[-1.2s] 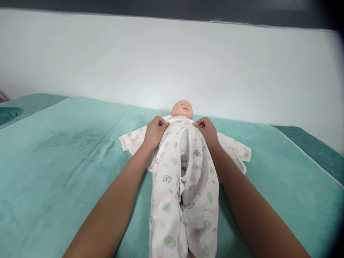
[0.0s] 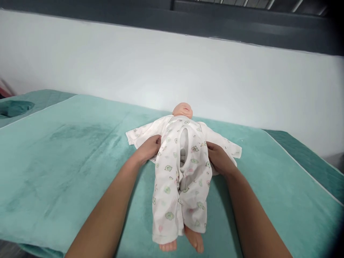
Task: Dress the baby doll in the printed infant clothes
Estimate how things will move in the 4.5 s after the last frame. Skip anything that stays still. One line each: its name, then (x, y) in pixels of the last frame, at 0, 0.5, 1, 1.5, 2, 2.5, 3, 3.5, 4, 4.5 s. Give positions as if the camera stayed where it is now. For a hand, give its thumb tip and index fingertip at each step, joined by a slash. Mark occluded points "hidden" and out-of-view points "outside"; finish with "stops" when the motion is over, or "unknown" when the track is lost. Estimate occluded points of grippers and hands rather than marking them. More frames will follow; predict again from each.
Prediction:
printed baby pants: (182, 176) (184, 176) (183, 176) (183, 176) (188, 179) (190, 179) (185, 180) (178, 179) (187, 180) (186, 179)
left hand: (163, 147)/(165, 145) (171, 144)/(173, 140) (168, 143)/(174, 142) (167, 142)/(173, 143) (168, 142)/(173, 142) (167, 144)/(171, 143) (165, 141)/(170, 142) (168, 138)/(174, 140) (174, 149)/(176, 139) (168, 143)/(173, 139)
right hand: (200, 149)/(196, 147) (202, 145)/(198, 142) (202, 142)/(196, 141) (202, 142)/(197, 142) (205, 139)/(199, 140) unknown

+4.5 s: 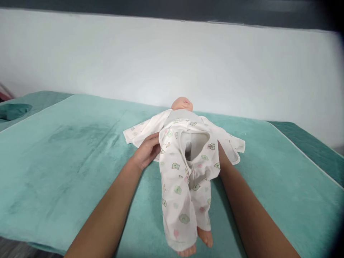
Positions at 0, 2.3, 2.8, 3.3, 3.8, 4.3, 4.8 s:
left hand: (167, 141)/(171, 136) (172, 135)/(174, 135) unknown

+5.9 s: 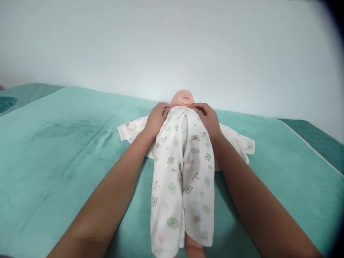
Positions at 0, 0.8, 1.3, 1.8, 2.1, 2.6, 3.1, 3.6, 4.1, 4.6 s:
printed baby pants: (182, 174) (185, 187) (189, 193) (190, 222) (188, 208) (195, 237) (196, 249) (195, 245) (183, 184) (186, 183)
left hand: (168, 110)/(171, 110) (143, 211)/(147, 197) (156, 255)/(154, 243) outside outside outside/(142, 256) outside/(144, 256) (140, 257)/(145, 249) (155, 165)/(159, 153) (165, 167)/(166, 153)
right hand: (194, 109)/(192, 106) (209, 256)/(210, 216) (181, 255)/(175, 257) outside (211, 257)/(211, 241) outside outside outside (205, 172)/(199, 169) (201, 168)/(197, 167)

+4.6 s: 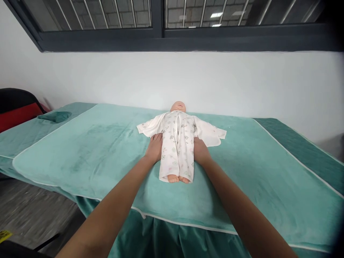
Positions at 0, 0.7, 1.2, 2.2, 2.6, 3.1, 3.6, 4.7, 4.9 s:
printed baby shirt: (198, 129) (198, 129) (197, 131) (183, 127) (182, 128) (176, 129) (174, 124) (176, 132) (178, 135)
left hand: (167, 145)/(167, 138) (163, 144)/(163, 146) (152, 143)/(157, 146) (148, 139)/(147, 134) (152, 136)/(147, 132) (148, 131)/(147, 133) (180, 127)/(182, 128) (166, 114)/(169, 115) (174, 110)/(177, 109)
right hand: (189, 145)/(187, 146) (192, 151)/(189, 154) (214, 142)/(213, 139) (186, 141)/(187, 143) (190, 127)/(191, 134) (173, 116)/(170, 113) (181, 109)/(178, 105) (176, 114)/(180, 114) (176, 114)/(180, 116)

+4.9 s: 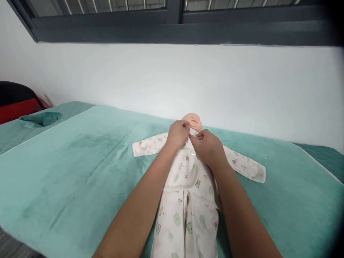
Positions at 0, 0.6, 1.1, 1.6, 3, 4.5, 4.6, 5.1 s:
left hand: (187, 128)/(192, 126) (191, 128)/(192, 130) (192, 127)/(192, 128) (193, 129)/(191, 127) (193, 138)/(191, 140) (192, 145)/(194, 138) (190, 145)/(193, 137) (191, 145)/(192, 147)
right hand: (191, 135)/(197, 138) (198, 127)/(196, 129) (195, 129)/(193, 129) (193, 134)/(193, 129) (199, 140)/(196, 138) (192, 149)/(194, 140) (191, 150)/(194, 139) (193, 153)/(201, 155)

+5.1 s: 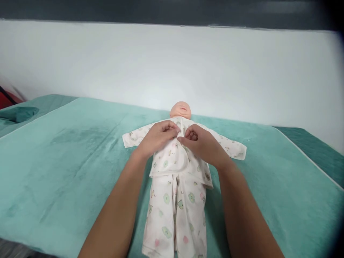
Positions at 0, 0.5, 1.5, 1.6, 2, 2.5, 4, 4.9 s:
left hand: (179, 131)/(180, 133) (182, 141)/(180, 142) (178, 134)/(175, 136) (180, 136)/(178, 137) (187, 142)/(187, 141) (187, 140)/(186, 140) (187, 140)/(185, 136) (184, 142)/(185, 140)
right hand: (181, 138)/(189, 140) (184, 144)/(191, 149) (191, 143)/(195, 145) (195, 139)/(198, 141) (191, 140)/(192, 139) (191, 138)/(193, 142) (185, 144)/(191, 141) (185, 145)/(188, 141)

